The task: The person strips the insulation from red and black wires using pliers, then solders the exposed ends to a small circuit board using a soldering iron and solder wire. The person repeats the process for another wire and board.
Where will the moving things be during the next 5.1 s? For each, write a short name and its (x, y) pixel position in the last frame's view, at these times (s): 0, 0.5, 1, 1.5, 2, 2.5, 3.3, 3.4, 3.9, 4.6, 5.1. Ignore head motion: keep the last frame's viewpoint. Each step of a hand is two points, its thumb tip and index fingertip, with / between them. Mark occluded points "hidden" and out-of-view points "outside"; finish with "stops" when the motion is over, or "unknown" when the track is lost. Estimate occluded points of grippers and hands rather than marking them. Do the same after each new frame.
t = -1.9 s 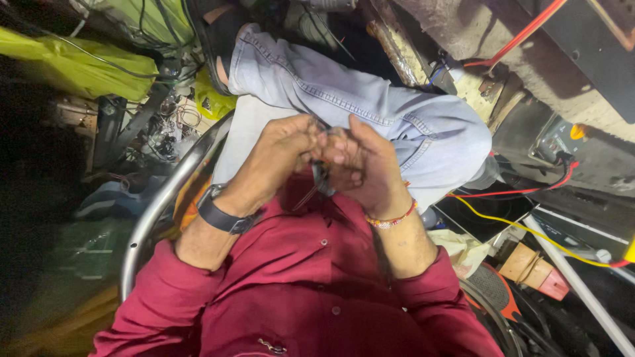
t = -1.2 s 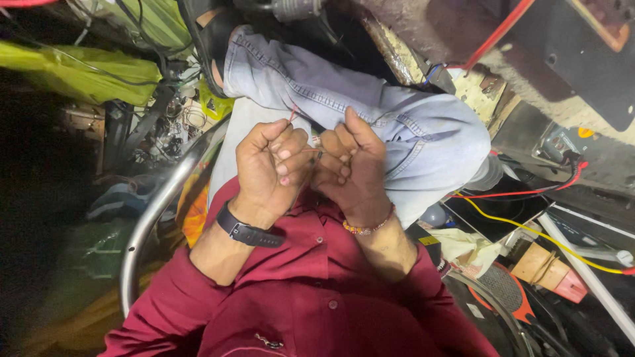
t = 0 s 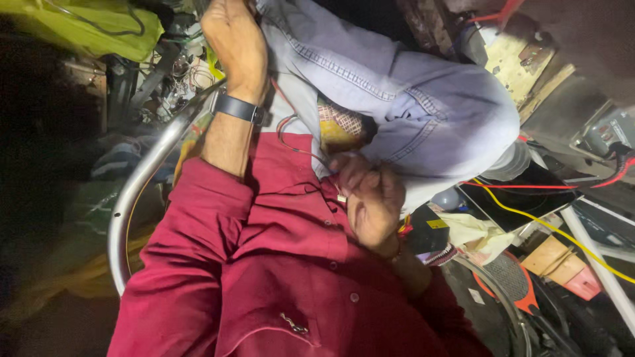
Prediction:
thin red and black wire pair: (288, 139) (317, 147) (345, 143) (354, 139) (377, 126) (338, 153) (371, 158) (371, 159) (416, 161) (432, 155) (417, 154)
right hand: (378, 180)/(359, 188) (506, 298)/(473, 301) (540, 267)/(499, 262) (570, 258)/(505, 216) (420, 198)/(400, 177) (357, 167)/(346, 188) (417, 198)/(395, 205) (406, 197)/(384, 203) (466, 165)/(450, 162) (574, 203)/(553, 199) (477, 171)/(460, 159)

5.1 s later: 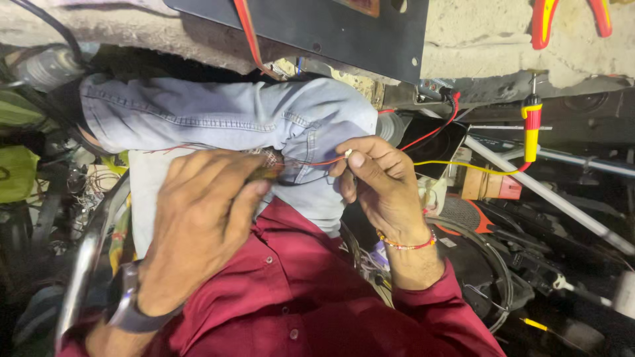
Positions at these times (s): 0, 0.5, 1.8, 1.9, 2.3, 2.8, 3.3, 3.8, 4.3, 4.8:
thin red and black wire pair: (308, 164) (328, 164) (297, 152) (304, 155) (323, 145) (333, 152) (326, 153) (315, 149) stops
yellow and red handled wire stripper: (568, 14) (568, 14) (568, 14) (568, 14) (512, 145) (363, 190) (354, 180) (344, 173) stops
left hand: (261, 185)/(259, 162) (324, 178)/(321, 173) (288, 148)/(287, 153) (293, 144)/(296, 147) (312, 146)/(317, 142) (331, 153)/(333, 147) (324, 161)/(324, 158) (310, 161)/(314, 158) (310, 160)/(314, 159) (318, 169)/(316, 167)
right hand: (359, 154)/(345, 150) (342, 160)/(336, 161) (496, 44)/outside (516, 67)/outside (489, 199)/(488, 127) (383, 237)/(335, 188) (375, 221)/(329, 174) (363, 206)/(321, 171) (361, 202)/(319, 178) (361, 199)/(315, 172)

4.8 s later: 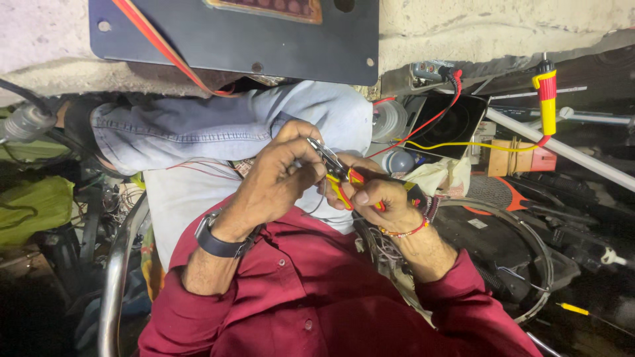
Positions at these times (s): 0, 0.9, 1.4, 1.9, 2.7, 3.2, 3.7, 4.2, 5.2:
thin red and black wire pair: (310, 149) (294, 141) (277, 160) (275, 161) (306, 174) (309, 177) (313, 177) (322, 172) (332, 183)
yellow and red handled wire stripper: (337, 171) outside outside outside (343, 204) (339, 207) (392, 205) (362, 209) (358, 207)
left hand: (318, 170)/(315, 169) (287, 149)/(294, 149) (270, 171)/(280, 160) (266, 174)/(275, 166) (300, 186)/(301, 178) (308, 189)/(308, 183) (305, 182)/(309, 179) (316, 184)/(318, 178) (320, 199)/(331, 183)
right hand: (365, 196)/(318, 173) outside outside unknown

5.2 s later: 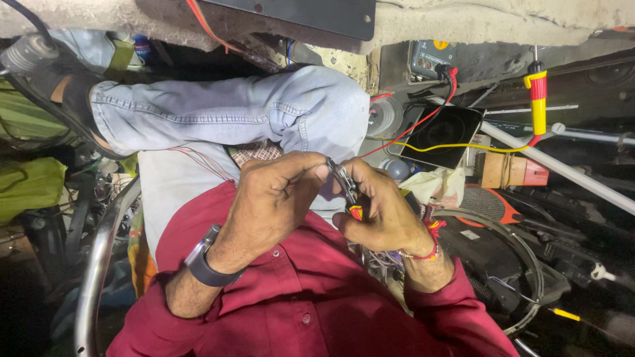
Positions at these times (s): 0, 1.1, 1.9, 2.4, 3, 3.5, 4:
thin red and black wire pair: (326, 165) (302, 151) (312, 153) (317, 151) (299, 143) (305, 143) (326, 146)
yellow and red handled wire stripper: (351, 195) (338, 193) (331, 195) (331, 194) (626, 85) outside outside
left hand: (314, 181)/(325, 164) (296, 160)/(304, 161) (303, 166)/(309, 167) (308, 167)/(314, 167) (291, 163)/(297, 162) (301, 161)/(309, 151) (315, 159)/(318, 151)
right hand: (339, 219)/(334, 182) (323, 221)/(331, 182) (316, 211)/(321, 181) (320, 212)/(327, 188) (580, 86)/(626, 60) outside outside

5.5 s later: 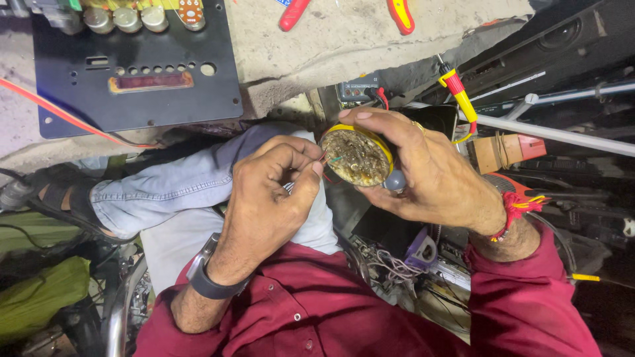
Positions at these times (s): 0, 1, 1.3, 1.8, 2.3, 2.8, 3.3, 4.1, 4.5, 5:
thin red and black wire pair: (323, 161) (331, 158) (356, 113) (368, 40) (353, 45) (357, 45) (353, 49) (354, 49) stops
round yellow flux tin: (356, 156) (410, 83) (369, 8) (371, 1) stops
yellow and red soldering iron: (455, 87) (455, 87) (455, 87) (455, 87) (455, 87) (456, 87) (457, 87) (518, 164) (509, 152) (514, 151)
left hand: (316, 169)/(312, 174) (325, 167)/(324, 164) (350, 128)/(341, 121) (366, 53)/(356, 49) (350, 54)/(338, 53) (352, 54)/(341, 51) (347, 59)/(337, 56) (349, 58)/(337, 55) stops
right hand: (360, 191)/(361, 116) (378, 126)/(461, 35) (343, 50)/outside outside outside (425, 32)/outside (477, 76)/(450, 95) (542, 160)/(528, 153) (528, 146)/(519, 139) (532, 144)/(521, 135)

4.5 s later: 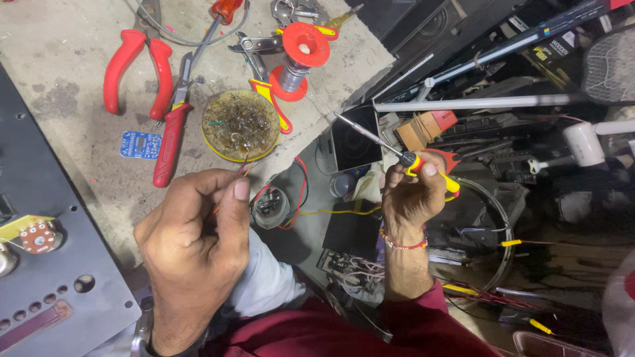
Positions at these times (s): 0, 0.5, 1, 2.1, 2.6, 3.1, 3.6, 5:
thin red and black wire pair: (243, 171) (244, 169) (244, 168) (213, 142) (214, 141) (214, 141) (211, 139) (216, 136)
yellow and red soldering iron: (421, 167) (424, 167) (426, 165) (388, 171) (378, 168) (379, 169) (403, 165) (398, 167)
left hand: (242, 182)/(228, 181) (243, 183)/(227, 180) (245, 179)/(235, 171) (208, 151)/(200, 157) (210, 154)/(200, 155) (213, 154)/(202, 157) (208, 153)/(203, 149) (212, 153)/(204, 146)
right hand: (432, 166)/(423, 159) (434, 165)/(423, 158) (440, 166)/(429, 157) (391, 186)/(385, 158) (370, 180)/(367, 156) (370, 182)/(366, 158) (404, 181)/(397, 153) (399, 188)/(394, 155)

